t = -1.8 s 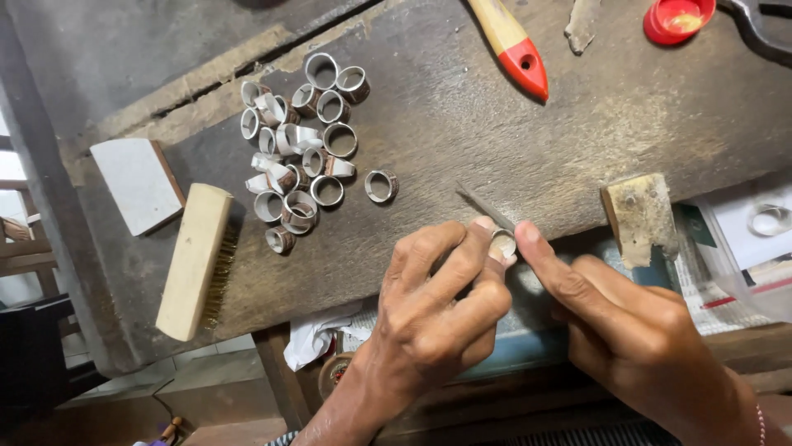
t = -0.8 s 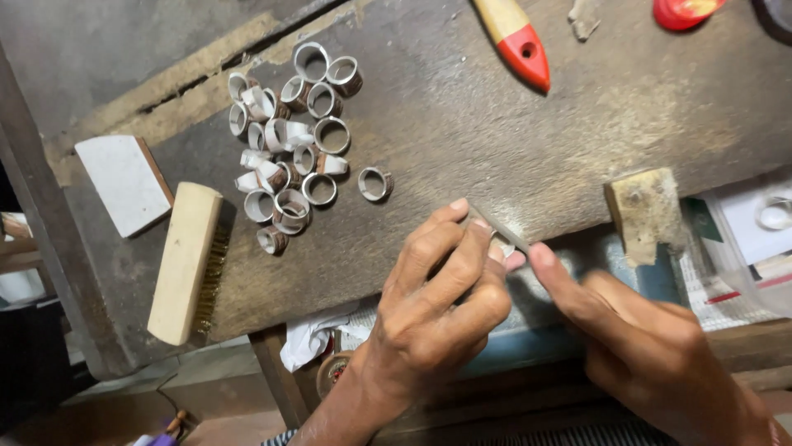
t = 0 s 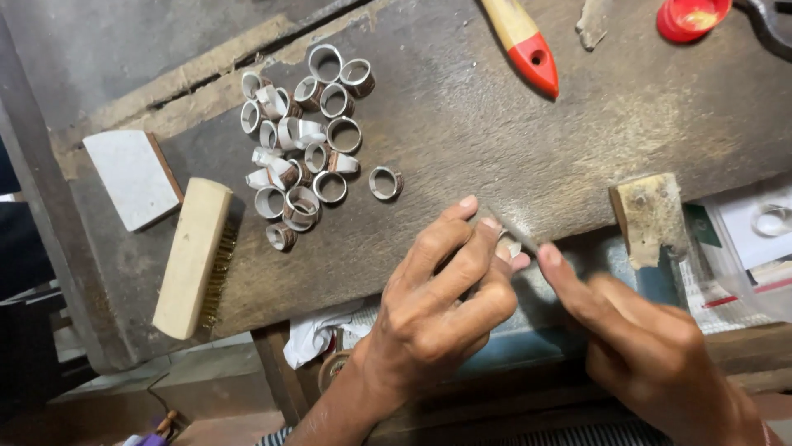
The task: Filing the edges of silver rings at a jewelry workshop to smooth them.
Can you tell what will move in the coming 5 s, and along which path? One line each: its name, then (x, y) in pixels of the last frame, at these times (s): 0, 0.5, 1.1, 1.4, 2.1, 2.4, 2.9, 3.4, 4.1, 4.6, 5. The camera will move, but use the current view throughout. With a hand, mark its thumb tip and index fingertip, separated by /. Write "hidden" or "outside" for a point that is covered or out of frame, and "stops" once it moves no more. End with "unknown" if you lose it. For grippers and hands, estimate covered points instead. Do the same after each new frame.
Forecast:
small metal hand file: (528, 244) (530, 235) (572, 223) (573, 229) (520, 235) (526, 240) (529, 255) (561, 237) (515, 232) (548, 239) (551, 238)
silver ring: (506, 245) (511, 252) (502, 265) (501, 259) (510, 249) (515, 252) (513, 248) (514, 245) (522, 245) stops
left hand: (513, 256)/(491, 286) (509, 285)/(504, 284) (496, 286)/(517, 292) (479, 290)/(503, 287) (504, 269)/(497, 286) (507, 272)/(503, 283) (518, 266)/(505, 277) (521, 276)/(514, 258) (519, 284)/(510, 267) (527, 267)/(513, 244) (530, 272)/(506, 245)
right hand: (595, 313)/(549, 264) (613, 299)/(563, 250) (588, 284)/(562, 255) (629, 308)/(589, 248) (583, 296)/(540, 254) (584, 304)/(547, 258) (593, 326)/(552, 279) (607, 306)/(586, 247) (579, 296)/(531, 247) (599, 291)/(565, 249) (590, 287)/(570, 245)

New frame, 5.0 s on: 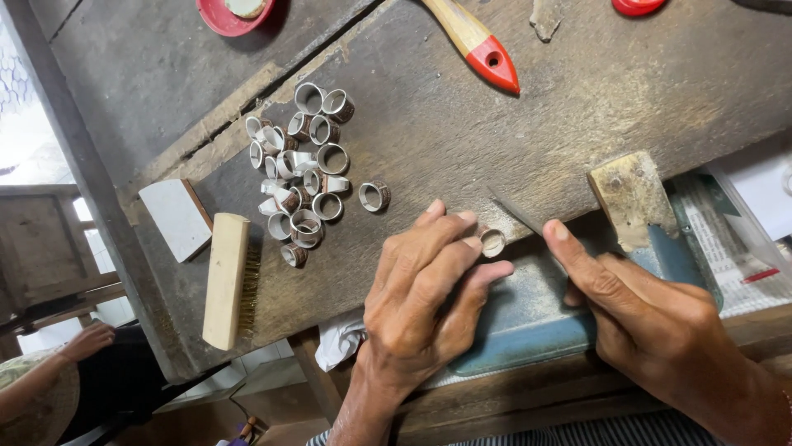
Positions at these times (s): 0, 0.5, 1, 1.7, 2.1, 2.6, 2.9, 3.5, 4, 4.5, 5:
small metal hand file: (537, 229) (526, 258) (500, 227) (502, 224) (521, 240) (545, 238) (519, 233) (532, 252) (508, 226) (529, 249) (517, 236)
left hand: (505, 267)/(473, 245) (499, 263)/(497, 252) (502, 266)/(497, 247) (503, 263)/(494, 251) (504, 256)/(493, 255) (505, 258)/(491, 250) (501, 250)/(491, 252) (499, 245)/(490, 258) (489, 274)/(490, 259) (486, 248)/(485, 266) (486, 266)/(488, 259)
right hand: (585, 274)/(554, 234) (602, 333)/(548, 274) (570, 292)/(517, 245) (573, 290)/(519, 239) (581, 318)/(532, 261) (589, 304)/(565, 252) (581, 304)/(534, 253) (614, 312)/(549, 270) (587, 288)/(526, 243) (597, 311)/(546, 271) (583, 299)/(532, 251)

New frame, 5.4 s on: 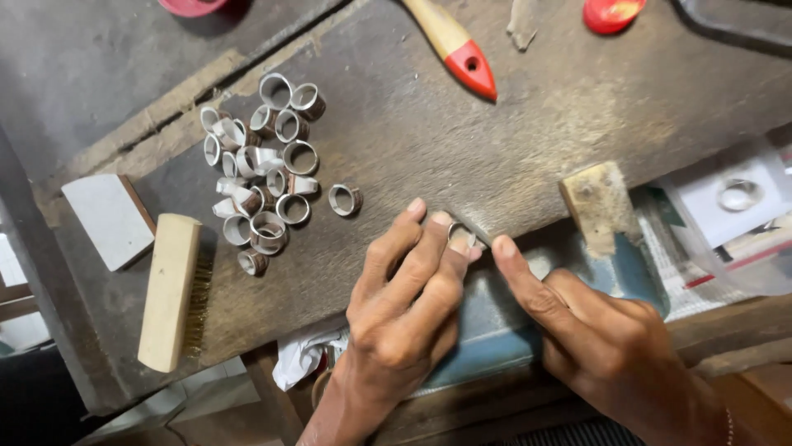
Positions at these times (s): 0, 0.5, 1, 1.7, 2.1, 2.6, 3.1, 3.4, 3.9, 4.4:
small metal hand file: (488, 239) (532, 257) (507, 244) (561, 260) (569, 283) (582, 286) (550, 277) (548, 276) (541, 268) (546, 268)
silver ring: (462, 238) (508, 291) (520, 285) (514, 303) (515, 295) (547, 296) (547, 296) (546, 299) (541, 298) (538, 297)
left hand: (454, 277)/(462, 248) (507, 316)/(504, 309) (519, 317)/(517, 279) (520, 336)/(513, 287) (524, 325)/(504, 280) (518, 325)/(525, 296) (547, 327)/(535, 294) (551, 323)/(541, 294) (544, 323)/(535, 285) (535, 315)/(532, 290)
right hand: (559, 304)/(502, 253) (558, 300)/(552, 254) (544, 285)/(526, 252) (582, 294)/(563, 258) (555, 314)/(569, 273) (570, 308)/(584, 268) (573, 291)/(563, 268) (568, 286)/(551, 265) (557, 287)/(552, 258) (561, 287)/(555, 258)

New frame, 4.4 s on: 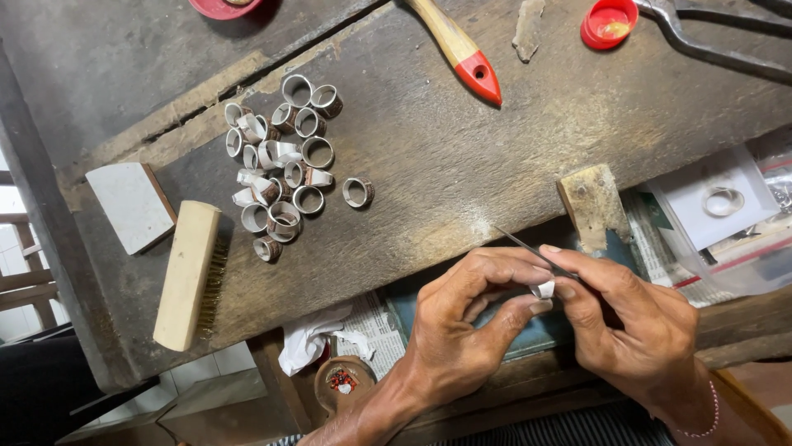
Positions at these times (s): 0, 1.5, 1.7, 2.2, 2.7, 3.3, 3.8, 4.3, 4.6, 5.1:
small metal hand file: (551, 263) (553, 256) (546, 251) (526, 244) (530, 253) (498, 261) (494, 253) (493, 248) (496, 248) (500, 249)
silver ring: (543, 289) (510, 280) (490, 270) (451, 233) (451, 239) (457, 237) (458, 234) (464, 234) stops
left hand: (541, 303)/(539, 279) (509, 294)/(505, 268) (490, 283)/(484, 261) (449, 247)/(454, 245) (455, 250)/(437, 218) (461, 247)/(448, 241) (451, 252)/(462, 247) stops
right hand: (564, 281)/(559, 253) (581, 278)/(568, 246) (577, 278)/(567, 245) (568, 282)/(536, 249) (567, 292)/(539, 258) (549, 302)/(510, 270) (553, 307)/(507, 267) (548, 302)/(508, 255) (552, 298)/(512, 253) (556, 304)/(516, 259)

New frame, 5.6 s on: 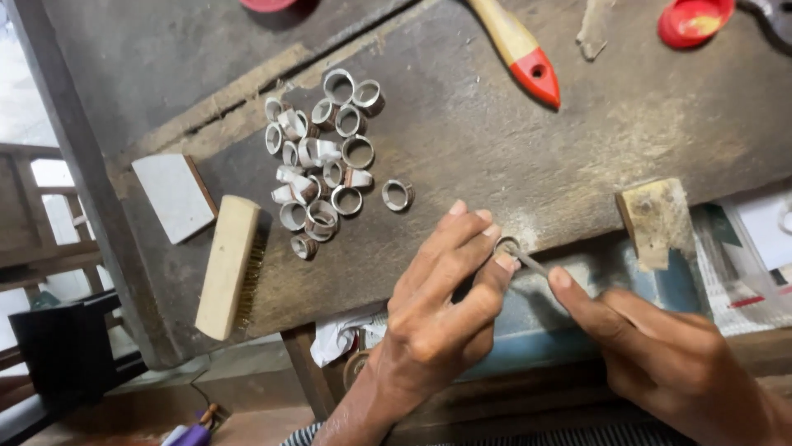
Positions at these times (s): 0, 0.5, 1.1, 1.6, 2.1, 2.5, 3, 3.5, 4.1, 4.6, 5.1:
small metal hand file: (543, 271) (516, 243) (544, 270) (544, 272) (548, 274) (558, 268) (555, 270) (525, 241) (547, 271) (553, 268) (523, 250)
left hand: (495, 270)/(504, 267) (492, 277)/(507, 263) (493, 266)/(509, 263) (497, 262)/(508, 268) (493, 262)/(508, 269) (497, 264)/(509, 270) (493, 262)/(505, 268) (497, 268)/(504, 267) (502, 268)/(501, 279) (507, 262)/(499, 277) (521, 262)/(503, 271)
right hand: (602, 329)/(561, 284) (573, 311)/(534, 259) (609, 333)/(561, 285) (600, 328)/(559, 286) (610, 333)/(563, 289) (617, 333)/(575, 280) (609, 337)/(571, 285) (587, 303)/(544, 255) (616, 326)/(565, 287) (619, 328)/(570, 283) (590, 311)/(543, 264)

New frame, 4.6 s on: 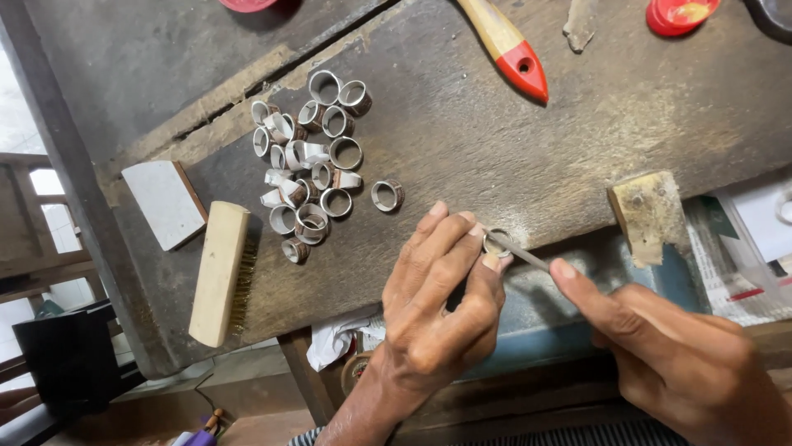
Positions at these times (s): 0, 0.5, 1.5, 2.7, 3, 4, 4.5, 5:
small metal hand file: (544, 265) (513, 248) (519, 244) (499, 232) (546, 267) (533, 256) (546, 266) (543, 265)
right hand: (612, 324)/(561, 279) (582, 307)/(533, 261) (585, 299)/(533, 256) (583, 286)/(520, 245) (629, 331)/(564, 277) (599, 311)/(551, 272) (637, 313)/(567, 276) (600, 333)/(562, 277)

